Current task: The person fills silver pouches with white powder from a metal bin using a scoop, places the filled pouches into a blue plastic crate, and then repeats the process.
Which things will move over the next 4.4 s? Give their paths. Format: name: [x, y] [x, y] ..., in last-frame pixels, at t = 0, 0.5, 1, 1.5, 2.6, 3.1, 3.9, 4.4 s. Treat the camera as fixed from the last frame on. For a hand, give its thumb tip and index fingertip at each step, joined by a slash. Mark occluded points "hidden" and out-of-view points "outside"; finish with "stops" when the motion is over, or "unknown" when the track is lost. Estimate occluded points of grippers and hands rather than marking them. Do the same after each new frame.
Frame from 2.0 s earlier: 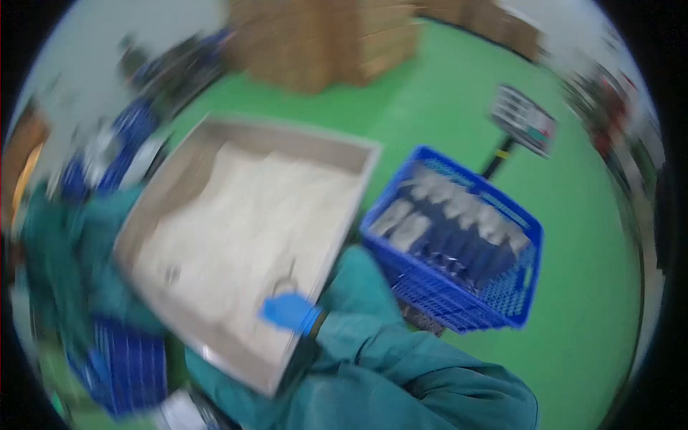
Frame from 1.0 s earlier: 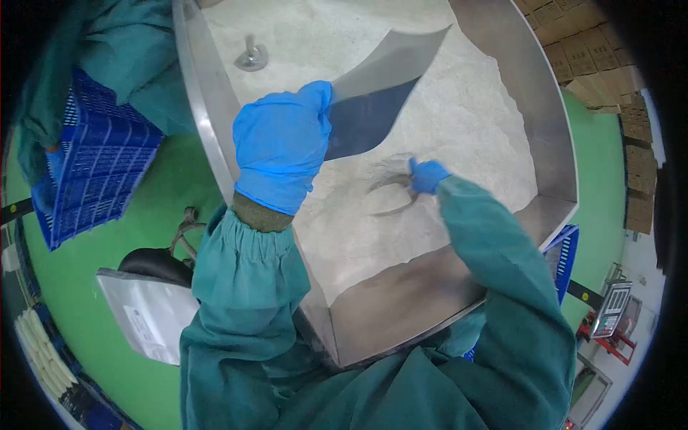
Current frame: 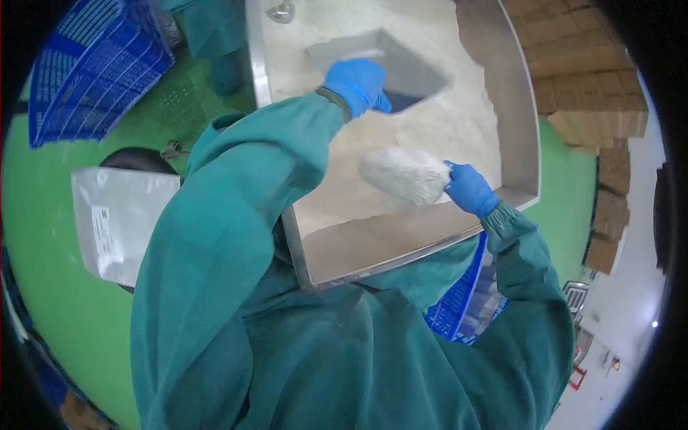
metal scoop: [409, 175] [447, 120] [354, 177] [390, 110] [414, 110] [372, 157] stops
silver pouch: [396, 73] [383, 119] [370, 100] [376, 129] [360, 102] [364, 105] [496, 303] [578, 371]
left hand: [386, 105]/[371, 90] [361, 96]/[355, 99] [343, 79]/[338, 81] [353, 95]/[345, 99] [346, 89]/[340, 92] [344, 97]/[333, 93] [481, 292]/[435, 287] unknown
right hand: [443, 181]/[438, 169] [480, 128]/[487, 125] [374, 166]/[373, 162] [424, 107]/[429, 107] [453, 105]/[452, 99] [392, 109]/[407, 116] [557, 288]/[546, 278] [592, 372]/[595, 359]

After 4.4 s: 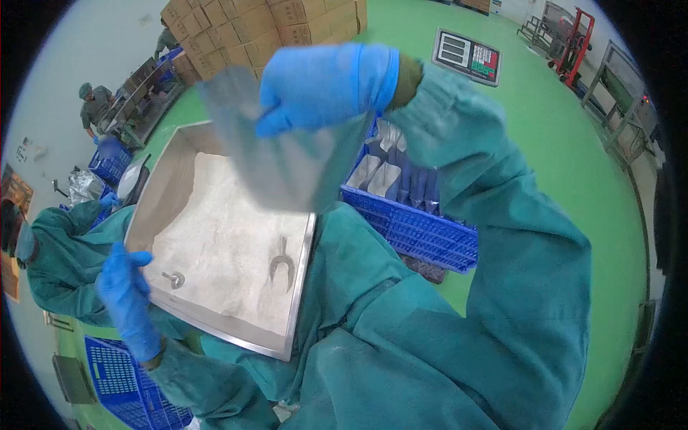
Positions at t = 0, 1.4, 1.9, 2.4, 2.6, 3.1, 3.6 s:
silver pouch: [288, 150] hidden hidden hidden [148, 285] [227, 199] [422, 157]
right hand: [269, 132]/[283, 117] [227, 287]/[231, 288] [373, 145]/[373, 146] [350, 147]/[354, 149] [249, 175]/[240, 172] [187, 177]/[219, 135] [410, 134]/[421, 131]

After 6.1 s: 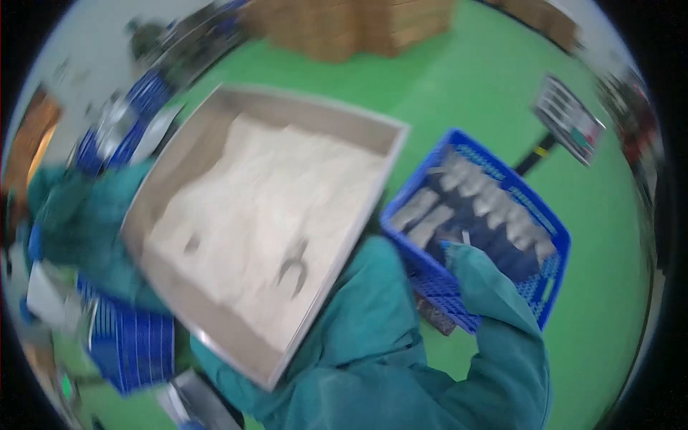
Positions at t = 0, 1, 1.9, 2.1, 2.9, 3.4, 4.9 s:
metal scoop: [294, 269] [297, 271] [317, 290] [312, 263] [333, 259] [291, 235] [269, 212]
silver pouch: [196, 403] [173, 248] [184, 253] [199, 247] [213, 274] stops
left hand: [183, 416]/[175, 420] [171, 261]/[172, 256] [183, 264]/[181, 258] [212, 262]/[206, 258] [205, 278]/[207, 279] stops
right hand: [435, 246]/[437, 247] [275, 265]/[277, 255] [294, 277]/[295, 272] [282, 264]/[285, 258] [306, 260]/[312, 257] [244, 245]/[250, 240] [220, 232]/[225, 223]

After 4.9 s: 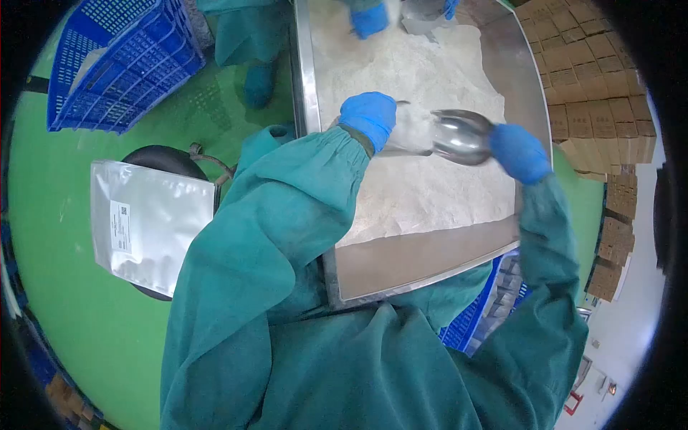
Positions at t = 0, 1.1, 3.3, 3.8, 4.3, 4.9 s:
metal scoop: [460, 137] hidden [380, 163] stops
silver pouch: [409, 131] [499, 315] [487, 324] [460, 314] [465, 303] [480, 307]
left hand: [383, 112]/[380, 111] [501, 315]/[473, 314] [548, 261]/[546, 254] [520, 276]/[532, 256] [521, 276]/[529, 254] [549, 361]/[579, 337]
right hand: [492, 143]/[498, 143] [549, 299]/[542, 300] [489, 318]/[477, 321] [463, 315]/[456, 314] [467, 295]/[461, 296] [541, 298]/[544, 289]

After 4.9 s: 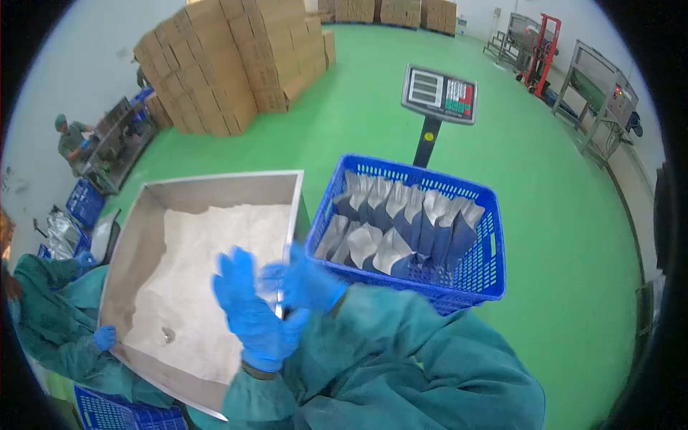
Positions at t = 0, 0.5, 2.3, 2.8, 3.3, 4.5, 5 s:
metal scoop: [259, 327] [259, 327] [259, 327] [259, 327] [259, 327] [238, 302] [264, 334]
silver pouch: hidden outside outside outside [129, 428] [116, 320] [145, 336]
left hand: [291, 294]/[242, 258] outside outside unknown
right hand: [293, 251]/[271, 260] [209, 292]/[213, 301] [391, 260]/[383, 234] unknown

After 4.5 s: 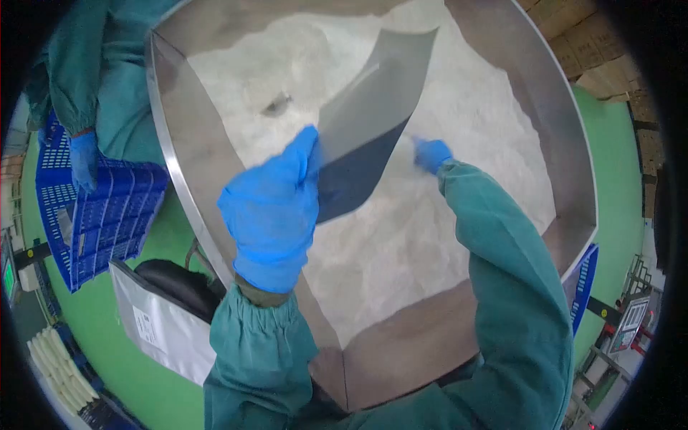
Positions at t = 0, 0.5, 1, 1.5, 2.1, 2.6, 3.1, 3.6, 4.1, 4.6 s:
metal scoop: [400, 163] [422, 272] [435, 255] [381, 244] [400, 211] [378, 245] [457, 207] [422, 263] stops
silver pouch: [368, 127] [416, 172] [384, 301] [361, 240] [375, 283] [364, 245] [357, 244] [357, 248] [430, 395] outside
left hand: [303, 163]/[309, 135] [386, 212]/[378, 179] [374, 278]/[366, 267] [318, 232]/[314, 229] [332, 248]/[330, 239] [322, 238]/[318, 229] [325, 239]/[322, 231] [325, 252]/[321, 241] [368, 416]/[349, 409] unknown
right hand: [414, 152]/[415, 144] [447, 289]/[447, 270] [471, 298]/[490, 279] [396, 243]/[395, 232] [432, 255]/[437, 240] [385, 254]/[386, 247] [495, 273]/[498, 257] [402, 272]/[429, 228] [498, 381]/[501, 382] outside

